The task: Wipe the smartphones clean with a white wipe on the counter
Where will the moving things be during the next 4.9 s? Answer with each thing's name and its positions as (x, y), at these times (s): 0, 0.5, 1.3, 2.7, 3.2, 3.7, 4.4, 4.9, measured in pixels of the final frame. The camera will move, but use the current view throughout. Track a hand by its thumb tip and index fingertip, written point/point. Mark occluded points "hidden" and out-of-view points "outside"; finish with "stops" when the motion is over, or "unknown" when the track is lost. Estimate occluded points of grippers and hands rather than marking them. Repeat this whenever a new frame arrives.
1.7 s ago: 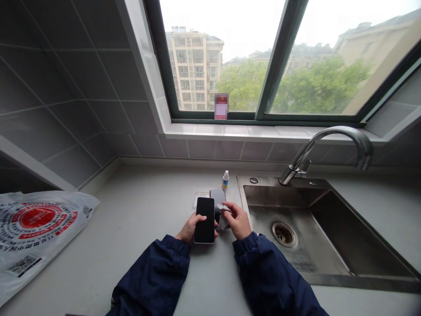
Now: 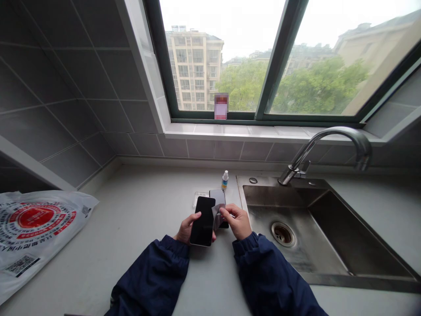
lilac smartphone with black screen: (203, 221) (203, 223) (203, 223) (206, 230) (204, 226) stops
white wipe: (218, 216) (221, 218) (220, 218) (229, 224) (230, 222) (228, 220) (230, 210) (216, 211)
left hand: (201, 212)/(216, 227) (201, 213)/(219, 216) (201, 213)/(217, 225) (203, 217)/(222, 224) (201, 215)/(219, 216) (202, 214)/(219, 216) (196, 205)/(219, 212) (199, 206)/(219, 214)
right hand: (221, 210)/(223, 214) (226, 205)/(229, 212) (226, 207)/(230, 213) (234, 201)/(235, 207) (237, 200)/(239, 206) (233, 200)/(233, 205) (236, 199)/(236, 199) (218, 221)/(209, 212)

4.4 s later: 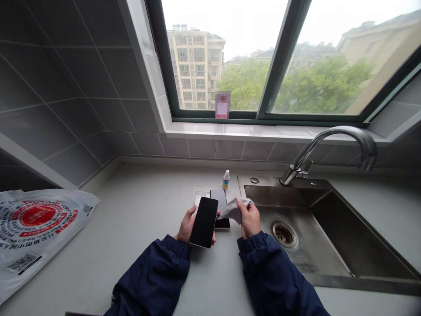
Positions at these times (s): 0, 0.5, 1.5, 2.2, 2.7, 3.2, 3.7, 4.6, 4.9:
lilac smartphone with black screen: (204, 222) (205, 225) (204, 222) (204, 221) (205, 226) (204, 225) (206, 232) (203, 224) (202, 218)
white wipe: (232, 210) (217, 211) (212, 213) (210, 213) (209, 210) (208, 215) (209, 209) (206, 214) (200, 221)
left hand: (197, 205)/(220, 212) (200, 206)/(220, 214) (206, 214)/(218, 212) (204, 217)/(216, 218) (200, 205)/(217, 205) (197, 204)/(216, 203) (203, 209)/(216, 203) (191, 203)/(218, 209) (186, 202)/(214, 208)
right hand: (238, 199)/(237, 199) (219, 221)/(210, 212) (206, 234)/(203, 213) (213, 225)/(209, 213) (209, 229)/(207, 210) (207, 232)/(204, 213) (207, 231)/(208, 208) (198, 253)/(195, 225) (197, 262)/(191, 236)

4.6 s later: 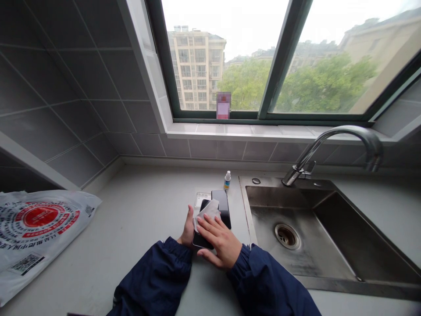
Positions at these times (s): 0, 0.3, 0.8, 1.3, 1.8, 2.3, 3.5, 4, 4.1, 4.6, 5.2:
lilac smartphone with black screen: (205, 225) (203, 219) (203, 219) (205, 223) (207, 232) (207, 234) (203, 222) (201, 217) (201, 217) (204, 219) (206, 231)
white wipe: (207, 215) (201, 222) (198, 224) (205, 219) (207, 211) (207, 209) (205, 217) (198, 225) (198, 225) (200, 223) (208, 212)
left hand: (192, 204)/(219, 210) (187, 203)/(215, 208) (186, 204)/(215, 212) (193, 206)/(217, 214) (200, 210)/(220, 207) (200, 211)/(219, 208) (188, 205)/(212, 205) (181, 202)/(208, 207) (181, 203)/(208, 207) (188, 204)/(212, 207) (200, 210)/(215, 207)
right hand: (199, 255)/(196, 227) (198, 264)/(192, 237) (196, 265)/(189, 239) (200, 246)/(197, 221) (209, 231)/(209, 209) (210, 229)/(210, 207) (198, 253)/(194, 228) (196, 267)/(189, 239) (196, 266)/(189, 239) (197, 255)/(192, 232) (207, 234)/(206, 212)

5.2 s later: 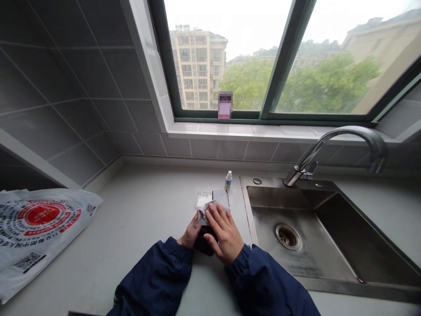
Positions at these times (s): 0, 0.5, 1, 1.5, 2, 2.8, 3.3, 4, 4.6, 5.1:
lilac smartphone with black screen: (207, 231) (206, 228) (204, 220) (202, 218) (204, 223) (202, 222) (201, 220) (206, 231) (205, 229) (204, 218)
white wipe: (209, 212) (210, 210) (206, 217) (203, 223) (207, 219) (206, 221) (203, 222) (209, 211) (209, 213) (202, 223)
left hand: (201, 210)/(216, 207) (196, 206)/(214, 202) (191, 204)/(209, 200) (185, 201)/(210, 201) (191, 203)/(212, 203) (191, 202)/(212, 202) (189, 201)/(213, 201) (197, 205)/(219, 207) (197, 206)/(219, 204) (188, 203)/(212, 203)
right hand: (208, 234)/(207, 212) (209, 231)/(209, 209) (203, 242)/(201, 220) (201, 258)/(196, 240) (210, 236)/(203, 223) (208, 241)/(202, 226) (206, 249)/(198, 238) (215, 225)/(211, 210) (205, 240)/(203, 216) (202, 244)/(194, 234)

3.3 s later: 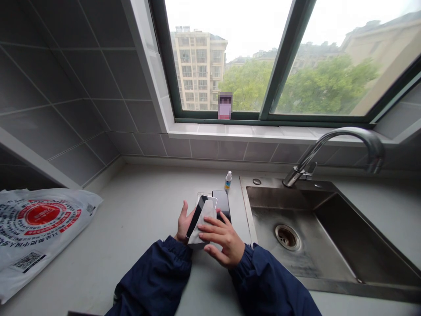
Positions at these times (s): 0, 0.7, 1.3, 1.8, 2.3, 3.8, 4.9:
lilac smartphone with black screen: (201, 220) (206, 231) (205, 229) (204, 218) (207, 222) (206, 213) (204, 211)
white wipe: (203, 222) (209, 212) (209, 213) (202, 223) (205, 218) (212, 241) (214, 235)
left hand: (189, 201)/(213, 201) (197, 205)/(219, 207) (197, 206)/(219, 204) (188, 203)/(212, 204) (194, 205)/(217, 206) (200, 224)/(212, 203) (202, 217)/(205, 198)
right hand: (206, 248)/(198, 237) (215, 225)/(211, 210) (205, 240)/(203, 216) (202, 244)/(194, 234) (210, 245)/(197, 222) (220, 217)/(212, 213) (219, 216)/(211, 212)

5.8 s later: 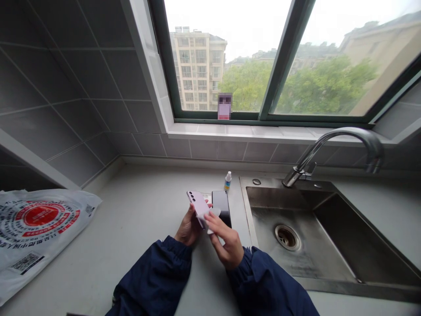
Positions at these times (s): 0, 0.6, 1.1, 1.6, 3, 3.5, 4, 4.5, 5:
lilac smartphone with black screen: (201, 212) (203, 213) (211, 225) (212, 232) (206, 216) (208, 224) (209, 226) (205, 217) (199, 211)
white wipe: (213, 220) (208, 222) (213, 216) (209, 211) (203, 220) (216, 206) (215, 206) (209, 214) (202, 220)
left hand: (192, 203)/(206, 202) (199, 208)/(209, 203) (208, 220)/(218, 210) (207, 227)/(219, 208) (198, 207)/(214, 208) (203, 213)/(217, 215) (206, 217)/(218, 222) (197, 209)/(210, 207) (191, 203)/(207, 202)
right hand: (211, 235)/(206, 221) (205, 249)/(202, 219) (205, 249)/(209, 213) (208, 246)/(212, 211) (201, 255)/(196, 226) (210, 232)/(213, 208) (210, 233)/(215, 208) (203, 250)/(197, 223) (203, 251)/(195, 232)

